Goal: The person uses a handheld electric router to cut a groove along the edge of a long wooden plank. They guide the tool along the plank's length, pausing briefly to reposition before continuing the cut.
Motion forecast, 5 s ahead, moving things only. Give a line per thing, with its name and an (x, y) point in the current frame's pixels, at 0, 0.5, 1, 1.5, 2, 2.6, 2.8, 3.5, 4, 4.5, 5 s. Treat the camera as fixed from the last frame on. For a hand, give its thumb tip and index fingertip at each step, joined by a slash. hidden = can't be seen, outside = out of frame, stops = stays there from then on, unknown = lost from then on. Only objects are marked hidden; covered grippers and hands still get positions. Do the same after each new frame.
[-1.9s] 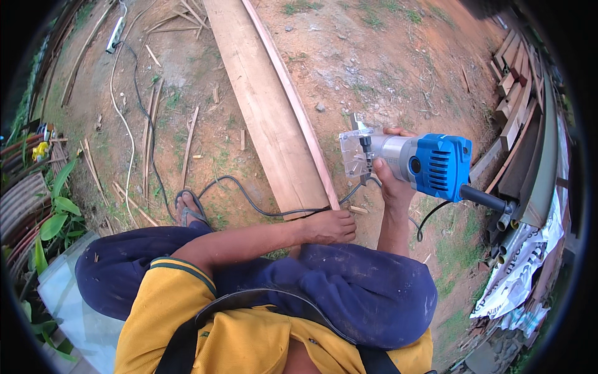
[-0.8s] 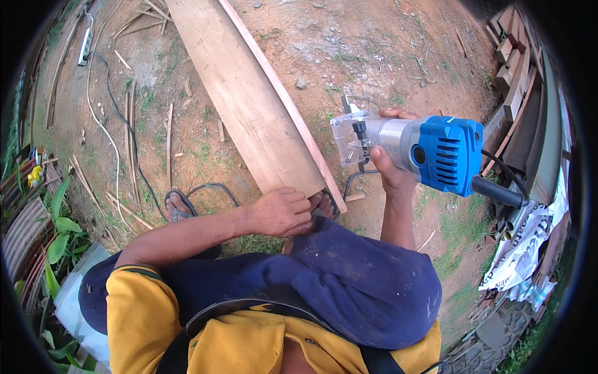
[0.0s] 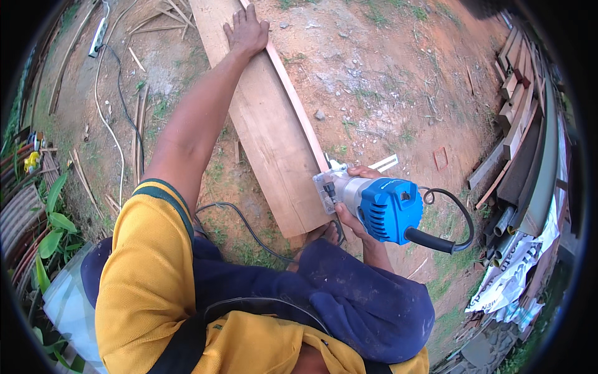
blue and silver electric router: (370, 202) (365, 204) (365, 200) (391, 205) (377, 192) (367, 198) (367, 198) (362, 178) (355, 157) (345, 129) (334, 99)
right hand: (336, 203)/(363, 173) (330, 205)/(358, 172) (328, 199)/(356, 167) (355, 203)/(387, 174) (338, 193)/(367, 162) (330, 197)/(360, 166) (329, 199)/(359, 165) (323, 179)/(351, 147) (315, 160)/(341, 127) (304, 139)/(325, 104) (290, 114)/(309, 83)

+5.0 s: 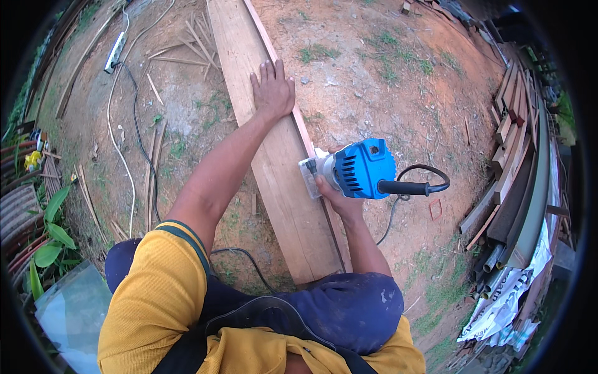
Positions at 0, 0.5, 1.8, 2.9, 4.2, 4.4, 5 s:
blue and silver electric router: (351, 169) (345, 126) (331, 115) (336, 113) (452, 367) (443, 345) (413, 292)
left hand: (290, 78)/(275, 60) (290, 76)/(275, 59) (284, 76)/(277, 56) (282, 79)/(269, 62) (304, 93)/(292, 66) (304, 88)/(290, 62) (314, 132)/(285, 101)
right hand: (312, 179)/(331, 152) (309, 141)/(329, 119) (298, 134)/(319, 111) (299, 130)/(318, 108) (455, 359)/(471, 349) (441, 347)/(457, 334) (388, 295)/(414, 272)

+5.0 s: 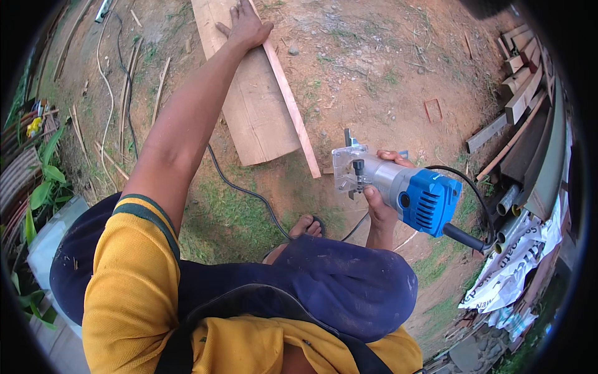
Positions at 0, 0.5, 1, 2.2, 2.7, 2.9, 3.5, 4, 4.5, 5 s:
blue and silver electric router: (402, 189) (364, 201) (355, 199) (345, 178) (339, 154) (336, 141) (328, 103) (320, 61) (344, 162) (346, 211)
left hand: (276, 18)/outside (280, 20)/outside (281, 19)/outside (275, 18)/outside (273, 21)/outside (274, 23)/(255, 1) (277, 18)/(256, 2) (278, 20)/(257, 2) (274, 17)/outside (270, 17)/outside
right hand: (363, 188)/(400, 159) (323, 196)/(358, 168) (316, 196)/(348, 166) (304, 175)/(335, 143) (298, 153)/(326, 120) (296, 145)/(318, 112) (285, 113)/(302, 87) (277, 79)/(303, 53) (302, 163)/(322, 132) (309, 202)/(339, 176)

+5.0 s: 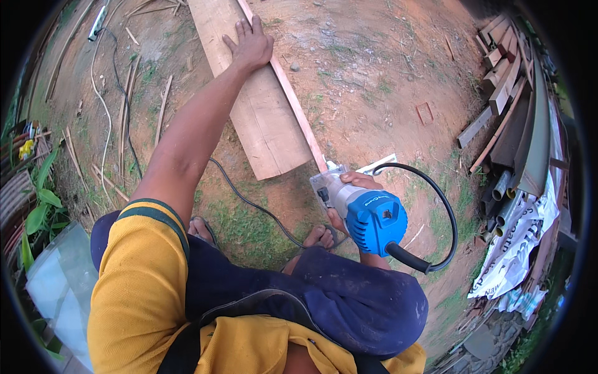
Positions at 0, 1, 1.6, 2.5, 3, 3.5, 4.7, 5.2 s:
blue and silver electric router: (363, 212) (344, 136) (366, 215) (329, 107) (358, 208) (321, 93) (306, 56) (275, 11)
right hand: (327, 209)/(355, 181) (307, 151)/(319, 122) (329, 211)/(356, 183) (295, 127)/(316, 95) (320, 202)/(348, 172) (285, 112)/(299, 86) (274, 73)/(288, 52) (247, 26)/(262, 12)

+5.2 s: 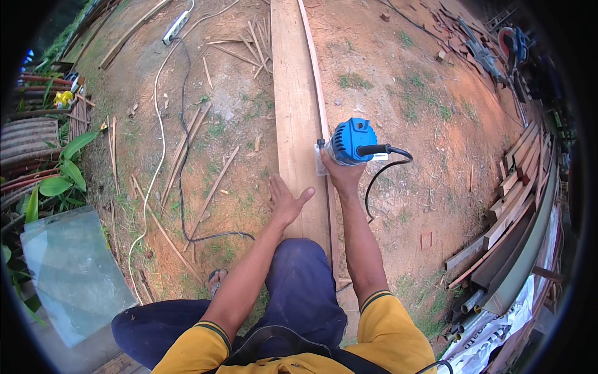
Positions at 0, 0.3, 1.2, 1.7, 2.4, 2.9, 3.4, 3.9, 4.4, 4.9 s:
blue and silver electric router: (349, 145) (345, 102) (385, 185) (379, 233) (391, 268) (396, 262) (391, 262) (375, 273) (375, 277) (395, 297)
left hand: (315, 193)/(272, 178) (325, 207)/(274, 180) (375, 239)/(364, 179) (402, 286)/(427, 249) (404, 300)/(443, 276) (386, 287)/(438, 290) (378, 292)/(392, 297) (361, 309)/(373, 317) (353, 313)/(364, 324) (342, 287)/(361, 286)
right hand: (323, 151)/(338, 140) (319, 109)/(332, 102) (353, 179)/(384, 156) (354, 220)/(371, 199) (380, 245)/(405, 228) (345, 299)/(362, 275) (370, 305)/(379, 295) (379, 295)/(369, 284) (377, 289)/(361, 279) (390, 309)/(385, 292)

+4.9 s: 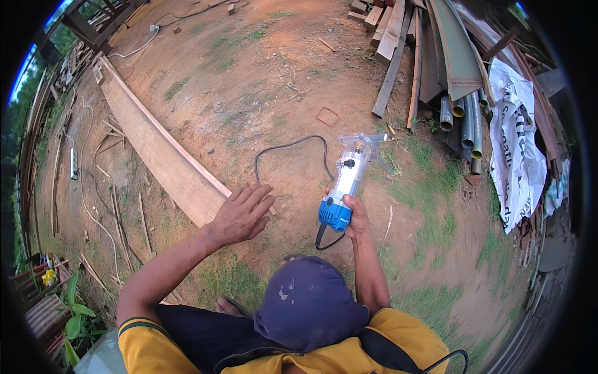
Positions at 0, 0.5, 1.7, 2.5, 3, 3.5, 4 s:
blue and silver electric router: (346, 182) (387, 194) (386, 189) (382, 187) (381, 189) (366, 195) (366, 195)
long narrow wooden strip: (161, 133) (178, 149) (152, 142) (179, 167) (187, 181) (183, 186) (166, 164)
left hand: (264, 217)/(273, 199) (222, 168)/(204, 175) (191, 151)/(190, 154) (194, 166)/(194, 171) (182, 172)/(197, 171) (180, 182)/(200, 180) (207, 182)/(207, 184)
right hand: (346, 196)/(331, 189) (378, 201)/(379, 197) (382, 196)/(374, 195) (378, 190)/(373, 193) (374, 194)/(379, 196) (344, 211)/(348, 194) (265, 268)/(272, 230)

